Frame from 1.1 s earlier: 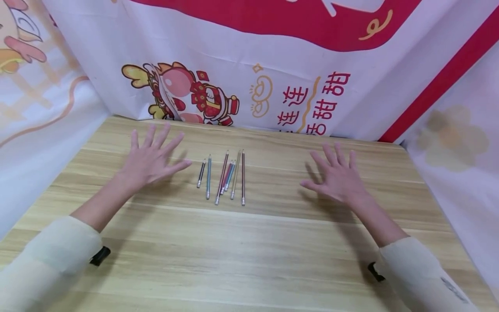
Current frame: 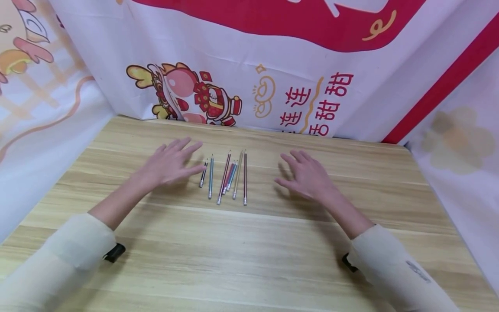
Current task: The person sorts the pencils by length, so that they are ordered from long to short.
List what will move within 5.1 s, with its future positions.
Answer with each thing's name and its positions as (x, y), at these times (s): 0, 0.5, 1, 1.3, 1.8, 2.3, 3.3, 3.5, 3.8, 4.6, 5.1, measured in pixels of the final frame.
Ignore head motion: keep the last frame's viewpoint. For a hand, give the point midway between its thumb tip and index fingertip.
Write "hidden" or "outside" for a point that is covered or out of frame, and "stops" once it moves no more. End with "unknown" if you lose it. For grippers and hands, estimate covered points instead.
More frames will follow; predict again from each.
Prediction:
long dark red pencil: (246, 177) (246, 177) (246, 177) (246, 177) (246, 177) (246, 177) (250, 176) (252, 176) (254, 175) (269, 177) (275, 178)
left hand: (199, 154) (204, 154) (210, 156) (212, 160) (218, 164) (221, 162) (225, 160) (226, 160) stops
right hand: (275, 166) (269, 168) (260, 170) (254, 170) (246, 172) (242, 170) (244, 170) (247, 169) (249, 169) (262, 169) (269, 170)

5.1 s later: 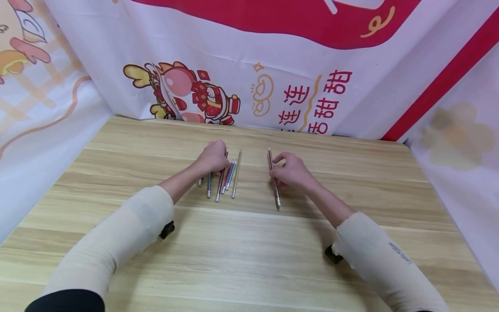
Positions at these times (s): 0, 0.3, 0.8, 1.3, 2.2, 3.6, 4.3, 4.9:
long dark red pencil: (274, 177) (277, 177) (280, 177) (287, 177) (294, 177) (314, 180) (325, 183) (337, 183)
long dark red pencil: (221, 175) (222, 175) (222, 174) (220, 173) (223, 173) (239, 174) (248, 176) (255, 177)
left hand: (223, 163) (224, 163) (224, 163) (225, 156) (231, 157) (245, 159) (252, 160) (258, 160)
right hand: (268, 169) (271, 170) (275, 170) (281, 171) (289, 170) (306, 172) (317, 174) (330, 174)

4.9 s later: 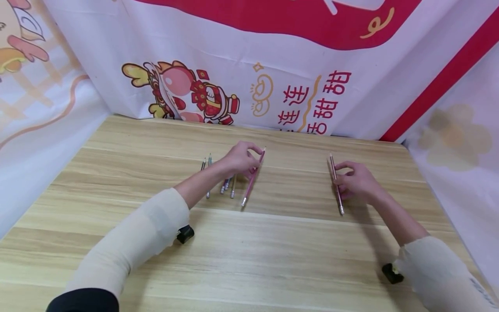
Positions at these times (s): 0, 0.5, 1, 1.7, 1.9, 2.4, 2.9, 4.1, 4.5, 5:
long dark red pencil: (336, 184) (347, 185) (357, 186) (364, 190) stops
long dark red pencil: (254, 177) (258, 179) (259, 180) (262, 181) (263, 181) (264, 182) (269, 183) (283, 186) (288, 188) (291, 189)
left hand: (257, 160) (262, 163) (263, 164) (265, 165) (266, 165) (267, 166) (273, 167) (286, 171) (291, 173) (294, 175)
right hand: (329, 174) (340, 176) (349, 178) (355, 183) stops

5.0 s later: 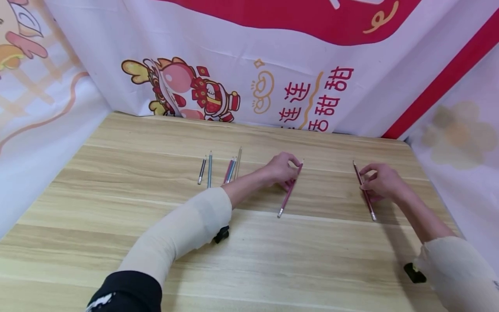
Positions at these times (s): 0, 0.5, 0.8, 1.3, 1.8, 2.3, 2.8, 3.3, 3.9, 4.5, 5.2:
long dark red pencil: (292, 187) (303, 188) (308, 190) (316, 189) (322, 190) (329, 192) (334, 192) (337, 190) (341, 189) (342, 190) (348, 191)
left hand: (295, 173) (306, 174) (310, 175) (318, 174) (321, 175) (328, 177) (331, 176) (333, 173) (336, 171) (340, 174) (339, 178)

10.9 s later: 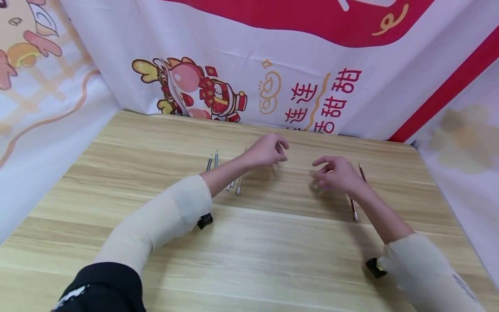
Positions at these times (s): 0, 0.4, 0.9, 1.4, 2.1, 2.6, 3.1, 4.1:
yellow pencil: (239, 184) (239, 184) (239, 184) (239, 184) (239, 184) (239, 184) (243, 171) (256, 172)
left hand: (284, 154) (268, 155) (250, 154) (235, 154) (219, 155) stops
right hand: (308, 171) (298, 170) (283, 169) (270, 166) (250, 161) (242, 159) (241, 158) (249, 162)

